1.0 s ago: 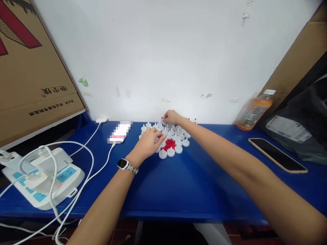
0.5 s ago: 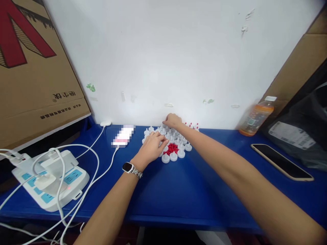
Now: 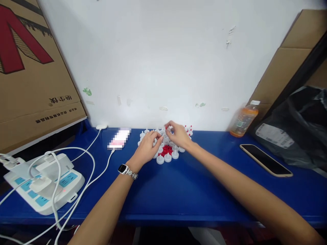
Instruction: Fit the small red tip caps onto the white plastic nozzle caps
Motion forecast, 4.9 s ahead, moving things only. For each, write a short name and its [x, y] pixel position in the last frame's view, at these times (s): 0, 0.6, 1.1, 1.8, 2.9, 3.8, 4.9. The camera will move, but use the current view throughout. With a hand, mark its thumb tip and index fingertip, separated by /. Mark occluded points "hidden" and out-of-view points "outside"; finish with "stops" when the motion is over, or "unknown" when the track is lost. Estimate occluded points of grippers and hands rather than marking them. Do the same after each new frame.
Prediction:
white plastic nozzle cap: [168, 130] [179, 140] [180, 131] hidden hidden hidden hidden
white plastic nozzle cap: [166, 129] [166, 129] [166, 129] [166, 129] [165, 124] [177, 144] [176, 130]
small red tip cap: [166, 125] [166, 125] [166, 125] [166, 125] [164, 119] [170, 138] hidden
left hand: [163, 138]/[162, 142] [160, 132]/[159, 141] [170, 146]/[170, 146] [169, 145]/[168, 146] [164, 140]/[163, 143] [169, 134]/[170, 142] [170, 144]/[169, 146]
right hand: [167, 130]/[165, 129] [175, 143]/[174, 139] [178, 128]/[177, 128] [169, 126]/[170, 127] [165, 120]/[165, 121] [175, 141]/[170, 139] [175, 124]/[173, 124]

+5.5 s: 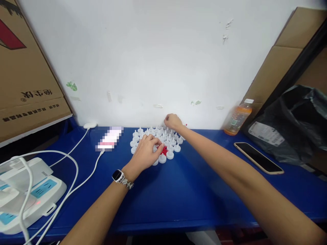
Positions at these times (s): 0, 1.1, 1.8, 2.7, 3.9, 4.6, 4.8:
white plastic nozzle cap: [167, 127] [168, 142] [177, 133] hidden hidden hidden hidden
white plastic nozzle cap: [174, 128] [174, 128] [174, 128] [170, 126] [176, 137] [187, 138] [184, 145]
small red tip cap: [174, 124] [174, 124] [174, 124] hidden [170, 132] hidden hidden
left hand: [164, 145]/[162, 148] [163, 140]/[161, 147] [163, 141]/[161, 146] [161, 141]/[159, 145] [171, 134]/[167, 140] [166, 141]/[164, 145] [169, 143]/[167, 147]
right hand: [165, 121]/[165, 122] [166, 145]/[163, 137] [176, 131]/[175, 129] [169, 121]/[168, 123] [171, 139]/[170, 135] [185, 137]/[184, 136] [185, 143]/[183, 142]

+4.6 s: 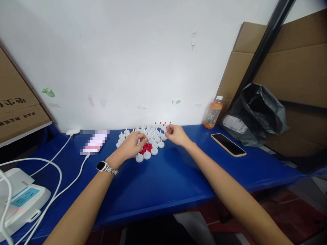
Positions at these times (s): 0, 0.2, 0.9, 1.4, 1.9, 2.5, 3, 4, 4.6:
white plastic nozzle cap: [168, 135] [166, 141] hidden hidden hidden hidden hidden hidden hidden
white plastic nozzle cap: hidden hidden [169, 133] [155, 139] [162, 138] [163, 141] hidden hidden hidden
white plastic nozzle cap: hidden hidden hidden hidden hidden [170, 128] [169, 129] [155, 137] [172, 138]
small red tip cap: hidden hidden [168, 129] [151, 136] hidden hidden hidden hidden hidden
small red tip cap: hidden hidden hidden hidden hidden hidden [167, 128] [151, 134] hidden
left hand: [149, 139]/[148, 143] [152, 141]/[151, 145] [157, 143]/[155, 147] [151, 137]/[150, 142] [147, 136]/[144, 144] [152, 142]/[151, 145] [156, 143]/[155, 147] [149, 132]/[148, 142] [153, 138]/[153, 142]
right hand: [167, 134]/[166, 133] [167, 140]/[166, 139] [168, 132]/[167, 131] [152, 140]/[149, 135] [159, 138]/[160, 138] [163, 141]/[162, 140] [167, 130]/[167, 129] [156, 138]/[151, 135] [172, 137]/[171, 137]

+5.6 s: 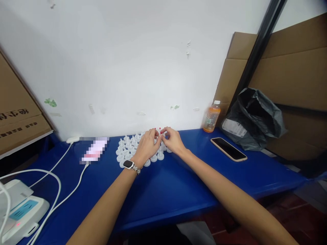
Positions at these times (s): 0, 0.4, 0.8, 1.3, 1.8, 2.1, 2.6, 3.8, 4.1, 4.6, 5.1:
white plastic nozzle cap: [166, 135] [157, 147] [153, 145] [154, 145] [157, 146] [163, 142] [169, 139] hidden hidden hidden hidden
white plastic nozzle cap: hidden hidden hidden hidden hidden hidden hidden [163, 132] [163, 132] [154, 147] [162, 142]
small red tip cap: [161, 134] [153, 143] [149, 141] [150, 141] [154, 142] hidden hidden hidden hidden hidden hidden
small red tip cap: hidden hidden hidden hidden hidden hidden hidden [162, 129] [162, 128] [151, 143] hidden
left hand: [161, 137]/[159, 138] [153, 144]/[152, 148] [148, 140]/[150, 148] [148, 137]/[150, 149] [154, 145]/[154, 152] [141, 136]/[140, 146] [151, 146]/[152, 150] [162, 132]/[162, 135] [158, 131]/[158, 133] [151, 144]/[151, 149] [149, 148]/[148, 151]
right hand: [162, 136]/[160, 135] [153, 150]/[152, 145] [152, 146]/[147, 142] [152, 144]/[149, 141] [154, 150]/[153, 143] [160, 142]/[159, 139] [169, 136]/[168, 137] [161, 132]/[160, 131] [162, 129]/[161, 129] [152, 148]/[150, 144] [160, 140]/[160, 139]

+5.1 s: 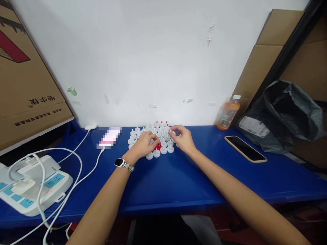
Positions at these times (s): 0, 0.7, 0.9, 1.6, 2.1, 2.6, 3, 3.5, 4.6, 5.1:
white plastic nozzle cap: [173, 134] [177, 145] [177, 143] [177, 143] hidden hidden hidden hidden hidden hidden
white plastic nozzle cap: hidden hidden hidden [169, 126] [165, 137] [171, 132] [177, 143] [175, 145] [175, 146] hidden
white plastic nozzle cap: [167, 127] [167, 127] [167, 127] [167, 127] [167, 127] [167, 127] [167, 127] [167, 127] [165, 125] [166, 133]
small red tip cap: hidden hidden hidden [168, 122] [161, 135] hidden hidden hidden hidden hidden
small red tip cap: [167, 122] [167, 122] [167, 122] [167, 122] [167, 122] [167, 122] [167, 122] [167, 122] [164, 122] [162, 132]
left hand: [159, 139]/[158, 143] [164, 142]/[163, 145] [165, 140]/[164, 143] [163, 134]/[162, 138] [162, 135]/[160, 140] [154, 125]/[155, 136] [159, 137]/[159, 141] [161, 138]/[160, 143] [162, 136]/[161, 140] [163, 134]/[161, 137]
right hand: [171, 132]/[170, 131] [177, 143]/[176, 144] [174, 139]/[174, 139] [168, 125]/[168, 125] [163, 140]/[161, 137] [170, 133]/[166, 130] [174, 138]/[175, 139] [176, 143]/[174, 142] [165, 124]/[165, 123] [164, 135]/[161, 131]

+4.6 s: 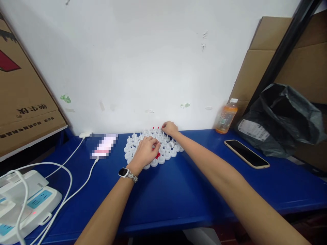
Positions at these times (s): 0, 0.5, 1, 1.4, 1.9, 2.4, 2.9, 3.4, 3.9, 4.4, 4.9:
white plastic nozzle cap: [163, 131] [164, 141] [164, 140] [174, 139] [173, 158] [171, 153] hidden hidden hidden hidden hidden
white plastic nozzle cap: [158, 132] [158, 132] [158, 132] [158, 132] [158, 132] [158, 132] [158, 131] [163, 143] [170, 137] [172, 159] [171, 158]
small red tip cap: [162, 127] [160, 139] [159, 136] hidden hidden hidden hidden hidden hidden hidden hidden
small red tip cap: [158, 127] [158, 127] [158, 127] [158, 127] [158, 127] [158, 127] [157, 128] [159, 140] hidden hidden hidden
left hand: [160, 144]/[159, 148] [160, 142]/[158, 145] [160, 136]/[161, 144] [155, 142]/[152, 150] [159, 146]/[159, 151] [159, 145]/[158, 150] [158, 145]/[159, 149] [159, 142]/[157, 146] [150, 133]/[151, 144] [157, 144]/[156, 147] [155, 146]/[155, 148]
right hand: [163, 129]/[163, 128] [162, 143]/[159, 138] [163, 141]/[158, 137] [171, 137]/[172, 137] [175, 157]/[173, 156] [165, 132]/[166, 132] [158, 128]/[158, 127] [161, 144]/[158, 142] [169, 139]/[166, 138] [172, 157]/[173, 158] [161, 134]/[164, 135]

